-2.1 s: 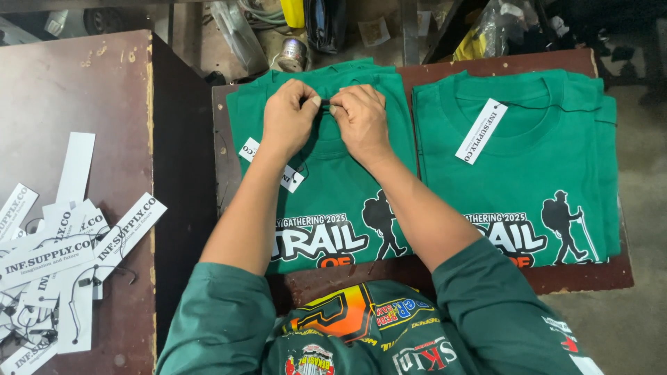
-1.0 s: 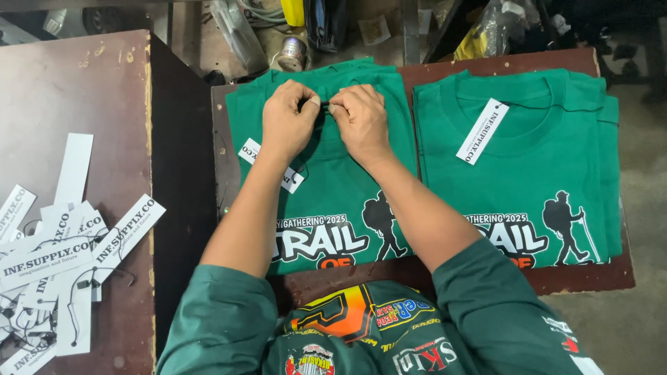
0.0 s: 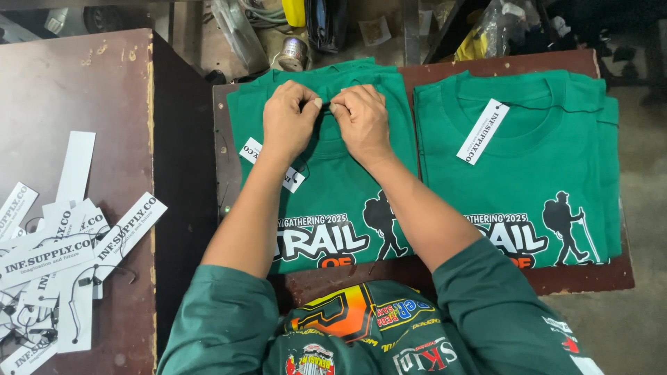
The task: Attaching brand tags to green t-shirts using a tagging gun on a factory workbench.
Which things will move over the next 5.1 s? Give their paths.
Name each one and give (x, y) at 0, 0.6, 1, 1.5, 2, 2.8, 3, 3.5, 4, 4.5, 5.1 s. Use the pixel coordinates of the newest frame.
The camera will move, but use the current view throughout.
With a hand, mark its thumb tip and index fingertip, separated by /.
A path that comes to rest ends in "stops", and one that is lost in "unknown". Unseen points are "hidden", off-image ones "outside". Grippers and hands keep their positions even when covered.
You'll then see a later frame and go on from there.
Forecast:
left hand: (317, 102)/(313, 107) (314, 105)/(313, 101) (314, 105)/(311, 104) (315, 110)/(311, 107) (320, 107)/(314, 105) (320, 106)/(315, 106) (319, 105)/(315, 106) (321, 107)/(315, 107) (326, 103)/(319, 107) (324, 102)/(319, 106) (328, 108)/(327, 96)
right hand: (331, 103)/(335, 108) (333, 101)/(335, 107) (332, 102)/(335, 108) (330, 103)/(335, 109) (332, 102)/(335, 108) (331, 101)/(333, 106) (330, 102)/(334, 106) (332, 104)/(336, 108) (334, 106)/(335, 110) (338, 103)/(339, 109) (402, 95)/(395, 91)

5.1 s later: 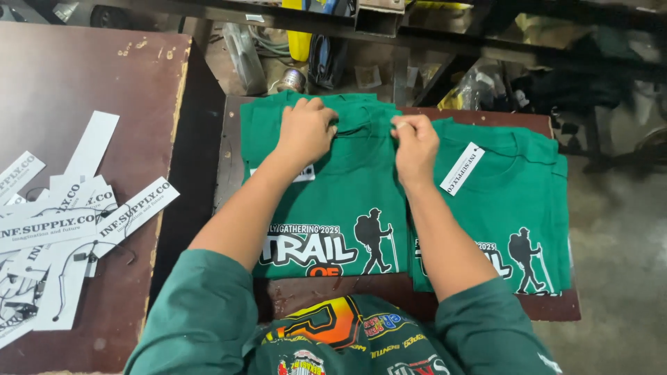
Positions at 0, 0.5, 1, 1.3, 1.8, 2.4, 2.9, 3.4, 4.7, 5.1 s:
folded green printed t-shirt: (328, 192) (327, 192) (324, 188) (324, 188) (324, 188) (324, 188) (322, 180) (322, 179) (480, 192) (480, 192)
white brand tag with black string: (283, 175) (296, 166) (317, 143) (318, 139) (321, 139) (321, 139) (319, 138) (317, 138) (481, 162) (481, 162)
left hand: (332, 130)/(333, 120) (335, 126)/(331, 119) (332, 100)/(319, 99) (298, 103)/(299, 96) (355, 215)/(342, 176) (368, 263)/(376, 246) (354, 254)/(360, 237) (333, 270)/(339, 248) (484, 265)/(492, 225) (461, 283)/(454, 235)
right hand: (401, 126)/(395, 122) (420, 137)/(417, 134) (441, 137)/(436, 136) (443, 139)/(435, 138) (443, 142)/(436, 142) (455, 175)/(463, 161) (413, 145)/(415, 121) (383, 151)/(403, 116) (570, 177)/(584, 150) (512, 185)/(532, 159)

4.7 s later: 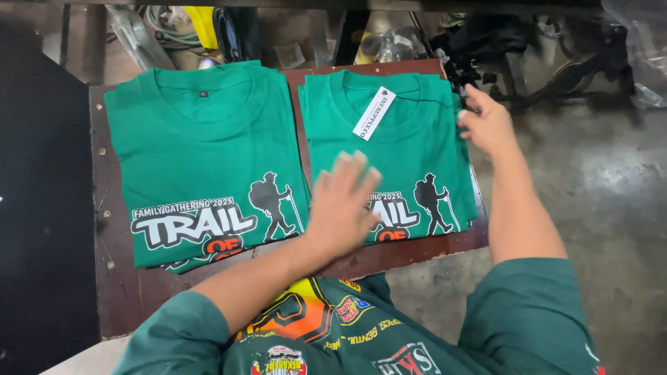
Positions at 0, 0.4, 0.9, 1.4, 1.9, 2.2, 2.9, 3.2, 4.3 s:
left hand: (383, 213)/(380, 171) (370, 236)/(357, 191) (236, 245)/(207, 209) outside outside outside outside outside outside
right hand: (461, 115)/(468, 86) (407, 131)/(418, 102) (414, 125)/(422, 94) (364, 114)/(372, 82) outside outside outside outside outside

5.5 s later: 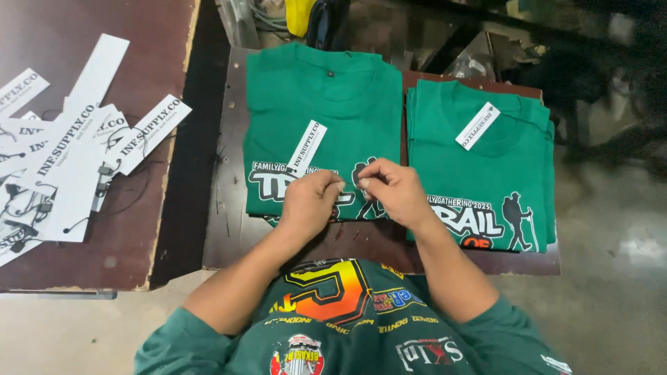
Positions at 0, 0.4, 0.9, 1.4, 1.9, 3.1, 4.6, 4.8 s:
white brand tag with black string: (305, 149) (306, 146) (307, 146) (311, 158) (315, 204) (296, 184) stops
folded green printed t-shirt: (323, 135) (323, 135) (323, 135) (326, 144) (329, 186) (331, 187) stops
left hand: (342, 185)/(343, 182) (344, 187)/(342, 166) (335, 181)/(333, 180) (312, 143)/(307, 146) (308, 150)/(311, 152) (337, 119)/(330, 120) (333, 117)/(328, 119) (332, 116)/(328, 118)
right hand: (365, 182)/(360, 177) (354, 177)/(351, 165) (349, 171)/(345, 160) (328, 159)/(336, 123) (336, 198)/(345, 165) (341, 110)/(347, 114) (347, 118)/(352, 122) (347, 119)/(352, 123)

